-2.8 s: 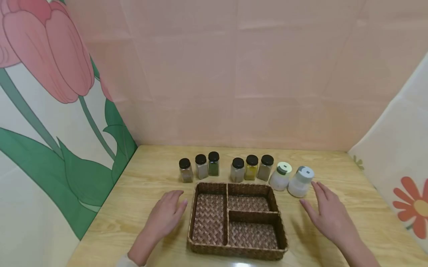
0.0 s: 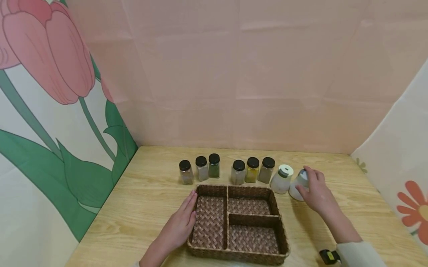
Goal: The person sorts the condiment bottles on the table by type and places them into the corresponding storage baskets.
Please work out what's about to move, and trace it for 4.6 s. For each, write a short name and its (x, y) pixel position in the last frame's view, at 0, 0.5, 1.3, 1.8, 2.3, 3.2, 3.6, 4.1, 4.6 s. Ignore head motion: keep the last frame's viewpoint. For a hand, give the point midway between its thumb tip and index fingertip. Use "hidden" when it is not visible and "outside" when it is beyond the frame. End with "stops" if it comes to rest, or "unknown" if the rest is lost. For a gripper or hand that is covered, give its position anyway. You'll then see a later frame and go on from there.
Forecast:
white shaker with pale blue lid: (298, 185) (300, 185) (302, 185) (303, 185) (306, 183) (294, 177) (277, 177) (260, 177) (246, 177)
right hand: (312, 176) (312, 176) (314, 177) (315, 180) (318, 178) (305, 170) (287, 170) (268, 170) (256, 170)

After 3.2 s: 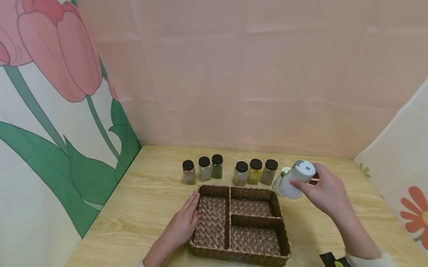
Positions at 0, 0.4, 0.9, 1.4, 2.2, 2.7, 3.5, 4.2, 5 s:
white shaker with pale blue lid: (297, 179) (280, 178) (263, 178) (249, 178) (232, 180) (221, 184) (214, 190) (212, 196) (211, 200)
right hand: (308, 173) (290, 172) (272, 171) (259, 171) (240, 175) (229, 177) (221, 185) (220, 193) (219, 199)

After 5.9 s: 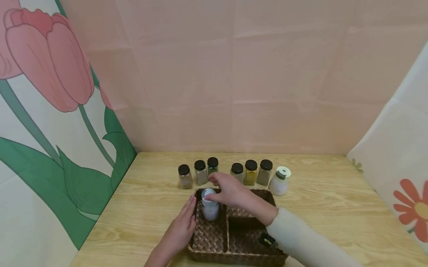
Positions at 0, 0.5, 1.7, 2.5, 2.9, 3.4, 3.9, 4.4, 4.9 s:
right hand: (217, 188) (231, 176) (276, 168) (295, 167) (296, 170) (293, 175) (292, 177) (291, 178) (290, 180)

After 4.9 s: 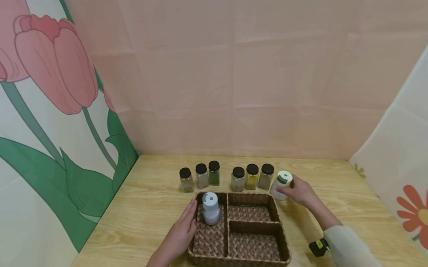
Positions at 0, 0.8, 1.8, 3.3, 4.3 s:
white shaker with pale green lid: (282, 185) (283, 182) (279, 175) (256, 186) (233, 199)
right hand: (292, 184) (292, 179) (288, 173) (265, 186) (240, 201)

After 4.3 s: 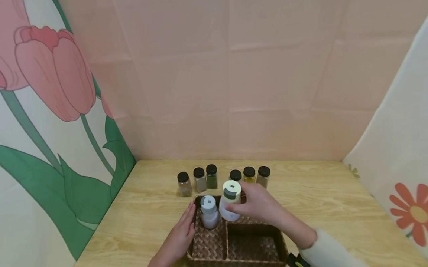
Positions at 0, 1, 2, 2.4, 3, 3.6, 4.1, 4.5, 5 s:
white shaker with pale green lid: (231, 200) (212, 214) (208, 223) (208, 227) (207, 230) (207, 232) (208, 233) stops
right hand: (238, 202) (218, 213) (215, 224) (216, 230) (216, 233) (217, 237) (217, 238) (217, 240) (217, 234)

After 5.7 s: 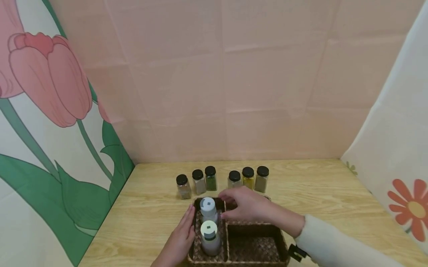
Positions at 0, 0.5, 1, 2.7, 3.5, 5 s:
right hand: (229, 207) (247, 191) (267, 176) (271, 172) (271, 175) (275, 173)

